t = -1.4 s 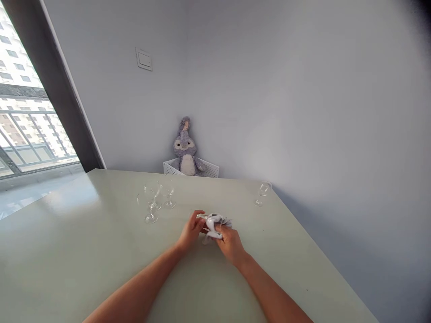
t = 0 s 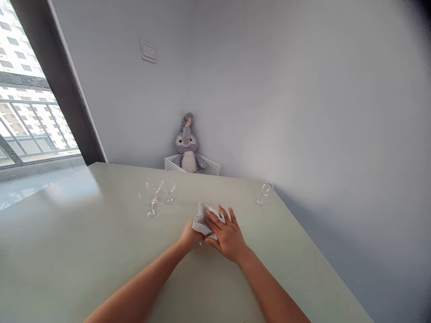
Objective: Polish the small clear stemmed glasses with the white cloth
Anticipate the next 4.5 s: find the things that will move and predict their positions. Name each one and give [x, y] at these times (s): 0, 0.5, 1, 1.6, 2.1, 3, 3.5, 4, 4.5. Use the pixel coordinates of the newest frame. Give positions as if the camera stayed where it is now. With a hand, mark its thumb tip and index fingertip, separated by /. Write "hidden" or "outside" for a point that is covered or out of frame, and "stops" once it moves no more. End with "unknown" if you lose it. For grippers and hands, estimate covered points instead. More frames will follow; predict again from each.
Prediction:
white cloth: [205, 221] [230, 219] [211, 226] [215, 235] [210, 235] [225, 215] [217, 244] stops
small clear stemmed glass: [205, 228] [225, 225] [211, 212] [210, 218] [195, 204] [241, 195] [238, 191] [251, 190] [252, 191]
left hand: [207, 226]/[206, 230] [219, 236]/[218, 237] [207, 224]/[209, 218] [211, 226]/[210, 221] [200, 215]/[198, 211] [218, 243]/[227, 225] [219, 233]/[208, 242] [218, 231]/[206, 238] [218, 230]/[206, 236]
right hand: [211, 236]/[208, 220] [239, 209]/[235, 215] [212, 226]/[208, 232] [209, 229]/[209, 228] [213, 227]/[215, 219] [233, 193]/[235, 196] [231, 193]/[232, 195] [245, 194]/[247, 193] [247, 196]/[249, 196]

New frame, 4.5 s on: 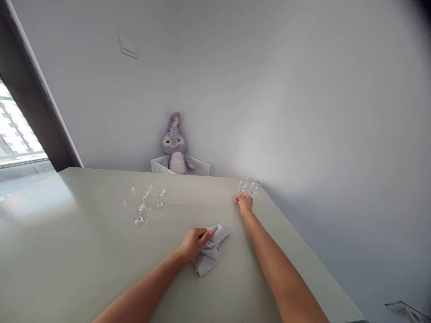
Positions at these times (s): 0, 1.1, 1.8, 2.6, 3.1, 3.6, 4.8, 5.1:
white cloth: [210, 249] [206, 242] [206, 243] [213, 228] [232, 236] [232, 236] [200, 238] [199, 241]
small clear stemmed glass: [160, 196] [160, 196] [160, 196] [160, 196] [161, 198] [175, 198] [194, 220] [195, 220]
left hand: [212, 231]/[200, 239] [211, 240]/[215, 227] [210, 231]/[215, 232] [179, 208]/[177, 206] [158, 193]/[150, 198] [171, 197]/[169, 197] [198, 227]/[200, 211] [197, 228]/[199, 209]
right hand: [238, 195]/[239, 194] [213, 219]/[213, 230] [213, 223]/[213, 230] [225, 219]/[221, 219] [236, 215]/[232, 217] [231, 218]/[231, 213] [207, 233]/[199, 225] [205, 234]/[199, 227]

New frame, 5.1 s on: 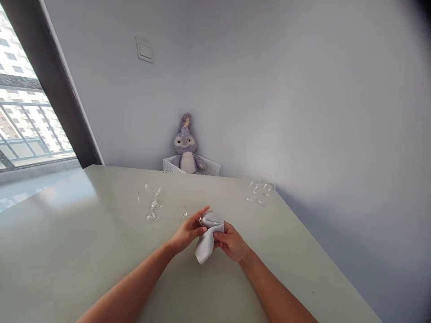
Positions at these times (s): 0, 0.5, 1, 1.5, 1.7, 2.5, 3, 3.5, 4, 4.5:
white cloth: [208, 240] [209, 239] [209, 235] [209, 233] [206, 236] [216, 229] [204, 229] [222, 236] [212, 240] [216, 246]
small clear stemmed glass: [205, 219] [205, 219] [206, 219] [206, 219] [204, 219] [210, 221] [208, 227] [218, 223] [213, 214] [208, 220]
left hand: [206, 227]/[208, 209] [207, 224]/[210, 211] [206, 223]/[210, 210] [205, 221]/[209, 210] [206, 222]/[208, 212] [202, 224]/[203, 218] [203, 229]/[201, 234] [211, 231]/[213, 216] [207, 231]/[204, 209] [210, 224]/[208, 209]
right hand: [214, 234]/[208, 226] [216, 230]/[212, 226] [216, 225]/[210, 225] [215, 226]/[210, 228] [215, 228]/[207, 227] [218, 229]/[216, 229] [210, 236]/[205, 223] [231, 213]/[226, 219] [214, 226]/[208, 226] [210, 230]/[211, 236]

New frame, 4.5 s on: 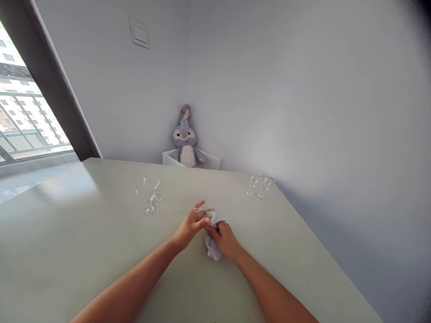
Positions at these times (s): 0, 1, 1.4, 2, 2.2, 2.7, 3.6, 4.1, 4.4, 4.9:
white cloth: [214, 239] [226, 211] [192, 240] [207, 238] [207, 240] [204, 241] [204, 235] [217, 238] [222, 215] [205, 232]
small clear stemmed glass: [207, 214] [200, 206] [187, 200] [230, 192] [242, 184] [239, 183] stops
small clear stemmed glass: [148, 198] [148, 198] [148, 198] [148, 198] [148, 198] [148, 198] [148, 198] [150, 197] [192, 201] [202, 212]
left hand: [209, 217]/[207, 202] [207, 221]/[203, 204] [199, 212]/[191, 197] [210, 224]/[207, 204] [209, 223]/[211, 211] [206, 222]/[210, 215] [162, 203]/[162, 204] [144, 196]/[151, 195] [187, 201]/[188, 195] [204, 215]/[205, 206]
right hand: [209, 224]/[210, 229] [229, 206]/[224, 209] [203, 231]/[204, 237] [224, 194]/[222, 194] [235, 186]/[234, 191] [236, 189]/[236, 188] [213, 213]/[213, 215] [217, 210]/[218, 216] [228, 207]/[227, 202] [205, 231]/[201, 226]

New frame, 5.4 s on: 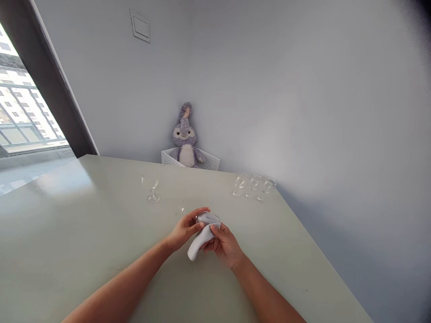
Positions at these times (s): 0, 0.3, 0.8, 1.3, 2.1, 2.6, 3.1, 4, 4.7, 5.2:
white cloth: [204, 235] [199, 236] [202, 236] [210, 232] [234, 209] [213, 221] [213, 221] [228, 209] [203, 247] [205, 269]
small clear stemmed glass: [202, 218] [200, 221] [201, 222] [209, 220] [204, 210] [211, 226] [210, 211] [195, 213] [192, 216] [221, 224]
left hand: [203, 223]/[208, 210] [199, 213]/[206, 213] [201, 217]/[208, 216] [202, 222]/[204, 212] [197, 219]/[189, 228] [204, 232]/[206, 233] [199, 223]/[202, 204] [194, 208]/[190, 201] [203, 224]/[192, 204] [217, 245]/[208, 213]
right hand: [213, 224]/[204, 226] [201, 238]/[198, 238] [202, 239]/[200, 239] [219, 216]/[216, 220] [236, 213]/[234, 214] [219, 217]/[213, 221] [215, 220]/[210, 216] [222, 217]/[220, 219] [209, 230]/[208, 228] [210, 226]/[210, 230]

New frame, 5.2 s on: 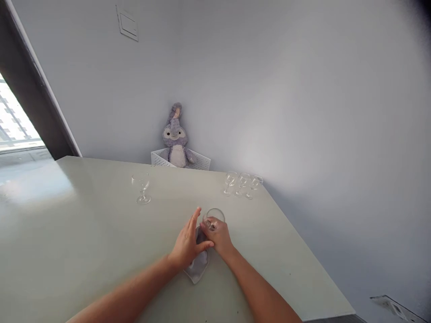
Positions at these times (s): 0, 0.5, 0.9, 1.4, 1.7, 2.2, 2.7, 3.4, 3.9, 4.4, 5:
white cloth: [198, 264] [200, 251] [199, 252] [193, 256] [195, 249] [215, 219] [202, 243] [195, 242] [195, 242] [196, 238] [211, 226]
small clear stemmed glass: [213, 220] [226, 203] [233, 193] stops
small clear stemmed glass: [141, 190] [141, 190] [141, 190] [140, 189] [142, 188] [192, 205] [195, 212] [192, 220] [193, 221] [194, 218] [202, 216]
left hand: [209, 240]/[201, 210] [205, 241]/[210, 233] [205, 235]/[207, 227] [133, 197]/[133, 195] [130, 190]/[144, 186] [183, 205]/[186, 204] [196, 217]/[196, 209] [192, 213]/[200, 210] [193, 216]/[200, 211] [195, 216]/[200, 208] [192, 221]/[192, 210]

